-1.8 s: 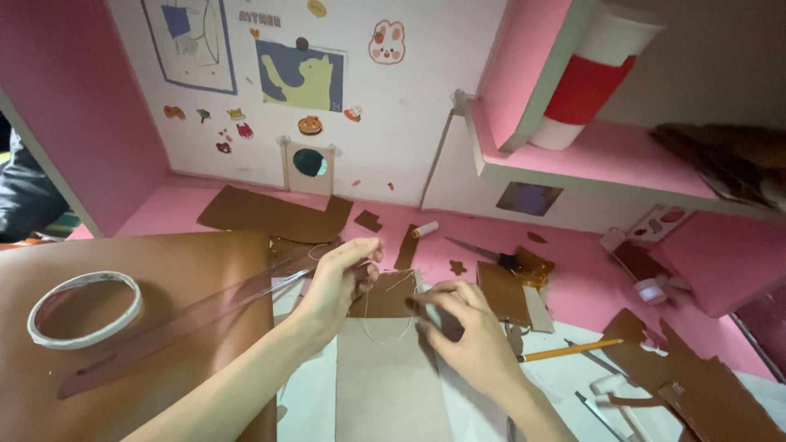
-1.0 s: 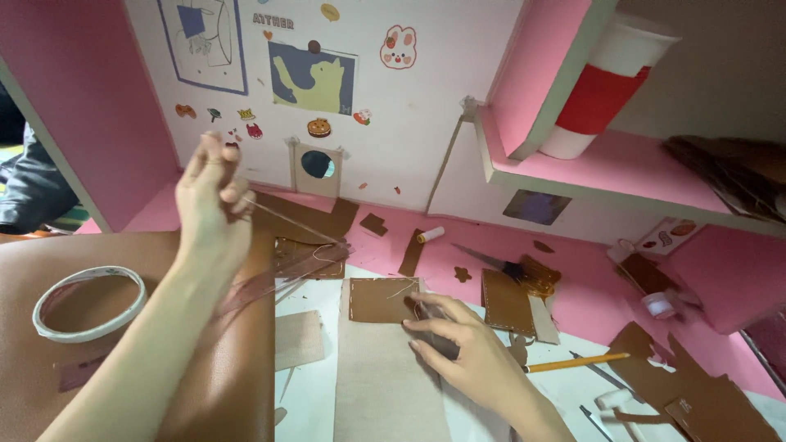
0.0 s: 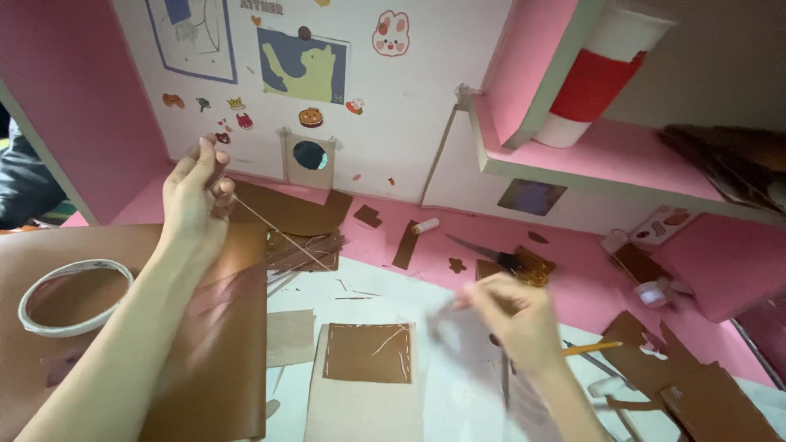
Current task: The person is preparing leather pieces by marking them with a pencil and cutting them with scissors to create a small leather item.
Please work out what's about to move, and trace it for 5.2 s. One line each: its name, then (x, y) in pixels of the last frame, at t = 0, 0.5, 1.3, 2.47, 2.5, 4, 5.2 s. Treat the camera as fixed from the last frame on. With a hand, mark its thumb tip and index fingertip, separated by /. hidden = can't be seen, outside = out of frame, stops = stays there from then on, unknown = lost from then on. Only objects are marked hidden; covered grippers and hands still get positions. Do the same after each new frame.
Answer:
scissors with black and amber handles: (506, 260) (506, 260) (506, 260) (537, 263) (536, 266) (473, 365) (492, 360)
white sewing thread: (295, 243) (294, 244) (292, 239) (294, 238) (294, 239) (297, 241) (269, 246)
right hand: (466, 292)/(456, 307) (601, 313)/(593, 315) outside/(621, 429) (546, 291)/(551, 279) (546, 300)/(549, 286) (496, 392)/(505, 381) (522, 386)/(526, 367)

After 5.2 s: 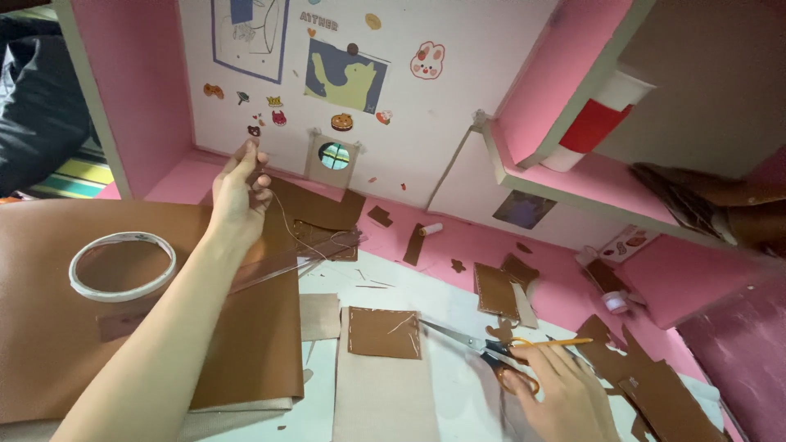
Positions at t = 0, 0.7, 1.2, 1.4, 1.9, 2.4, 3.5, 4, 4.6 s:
scissors with black and amber handles: (489, 349) (477, 343) (478, 351) (475, 351) (484, 355) (575, 328) (487, 396) (491, 394) (550, 381)
left hand: (255, 144)/(254, 143) (256, 146)/(255, 145) (258, 146)/(259, 144) (259, 147)/(260, 144) (260, 147)/(261, 143) (261, 149)/(263, 145) (266, 150)/(268, 144) stops
right hand: (512, 373)/(516, 357) (498, 364)/(504, 355) (498, 374)/(504, 364) (496, 374)/(501, 364) (499, 376)/(501, 371) (586, 357)/(567, 375) (512, 427)/(510, 402) (515, 420)/(517, 405) (549, 394)/(549, 385)

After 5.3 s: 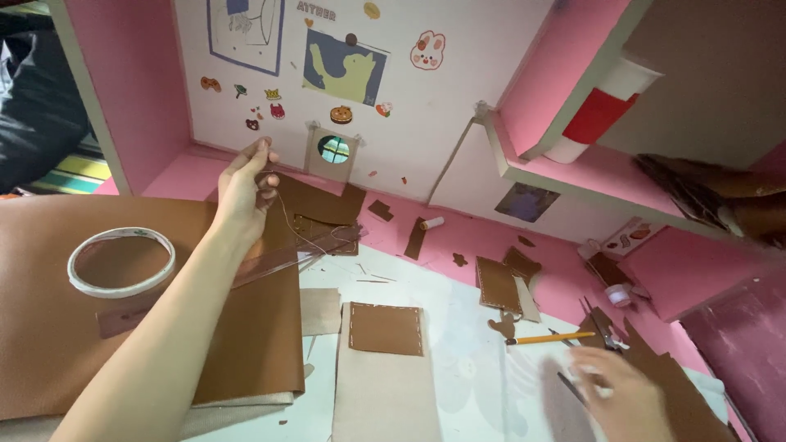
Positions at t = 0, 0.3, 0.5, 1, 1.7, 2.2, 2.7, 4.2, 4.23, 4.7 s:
leather strip with stitched brown pocket: (386, 372) (386, 372) (382, 368) (373, 365) (361, 358) (374, 370) stops
white sewing thread: (295, 232) (293, 233) (296, 232) (292, 234) (305, 238) (355, 232) (425, 265) (432, 272) stops
left hand: (267, 146)/(268, 139) (267, 147)/(268, 140) (269, 151)/(270, 142) (277, 155)/(278, 150) (305, 166)/(306, 167) (382, 196)/(382, 195) (439, 244)/(439, 243) (434, 263)/(441, 252) (439, 273)/(445, 260) (439, 275)/(439, 284)
right hand: (578, 371)/(569, 356) (434, 361)/(426, 328) (384, 353)/(383, 304) (389, 343)/(389, 316) (399, 314)/(403, 318) (417, 289)/(413, 265) (428, 286)/(414, 275) (437, 278)/(432, 274) (438, 278)/(434, 272) (444, 273)/(435, 270)

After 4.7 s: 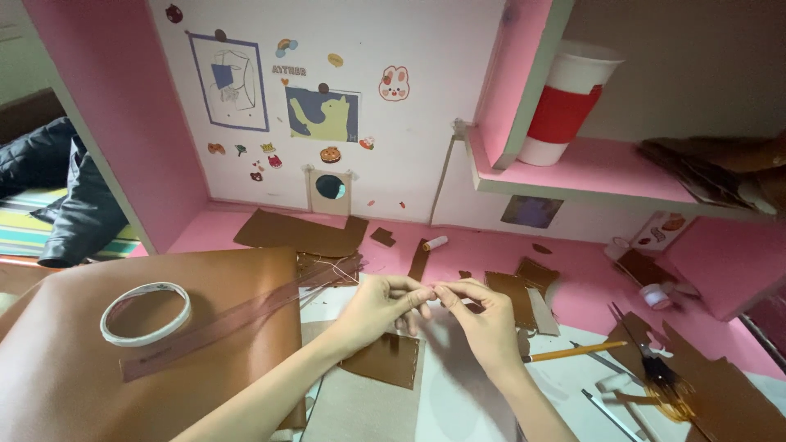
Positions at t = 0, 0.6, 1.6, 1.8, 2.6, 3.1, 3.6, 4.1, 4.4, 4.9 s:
left hand: (431, 293)/(435, 302) (429, 290)/(432, 296) (432, 302)/(436, 305) (430, 299)/(445, 292) (432, 302)/(444, 286) (431, 299)/(442, 285) (433, 299)/(445, 286) (433, 302)/(444, 284) (435, 302)/(444, 286) (432, 299)/(432, 291)

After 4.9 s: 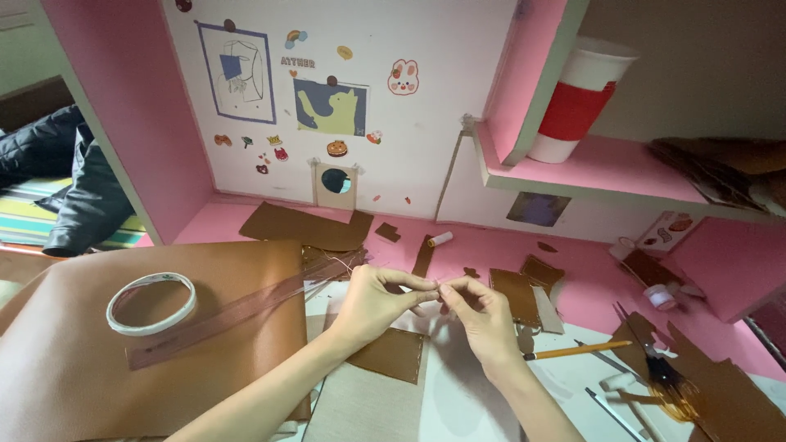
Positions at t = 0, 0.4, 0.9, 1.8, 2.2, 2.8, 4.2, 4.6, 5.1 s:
white sewing thread: (438, 289) (437, 286) (436, 282) (436, 285) (438, 284) (439, 285) (434, 281) (430, 278) (423, 272)
left hand: (437, 295)/(437, 287) (438, 299)/(422, 296) (423, 277)/(433, 272) (430, 278)/(435, 291) (433, 284)/(434, 290) (435, 287)/(435, 292) (432, 283)/(430, 285) (421, 267)/(420, 272) (410, 259)/(408, 265)

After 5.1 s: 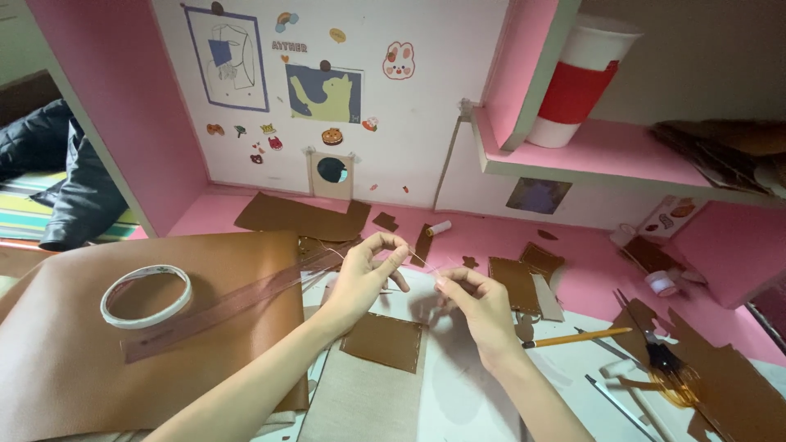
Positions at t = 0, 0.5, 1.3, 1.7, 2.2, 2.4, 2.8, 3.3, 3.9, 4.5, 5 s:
leather strip with stitched brown pocket: (370, 381) (370, 381) (370, 381) (370, 381) (370, 381) (370, 381) (366, 395) (380, 356) (394, 296) (437, 264) (417, 281)
white sewing thread: (421, 262) (446, 271) (238, 277) (217, 306) (204, 316) stops
left hand: (408, 249)/(406, 255) (431, 289)/(436, 289) (180, 261)/(196, 263) (96, 282)/(118, 278) (168, 376)/(200, 357) outside outside (363, 367)/(367, 372) (402, 256)/(401, 253) (424, 270)/(408, 253) (377, 254)/(389, 233)
right hand: (438, 281)/(436, 289) (492, 257)/(491, 260) (505, 254)/(504, 252) (498, 258)/(495, 253) (456, 273)/(453, 268) (406, 315)/(405, 307) (398, 358)/(393, 318) (402, 334)/(399, 326) (452, 260)/(403, 288) (444, 270)/(444, 281) (444, 282)/(435, 278)

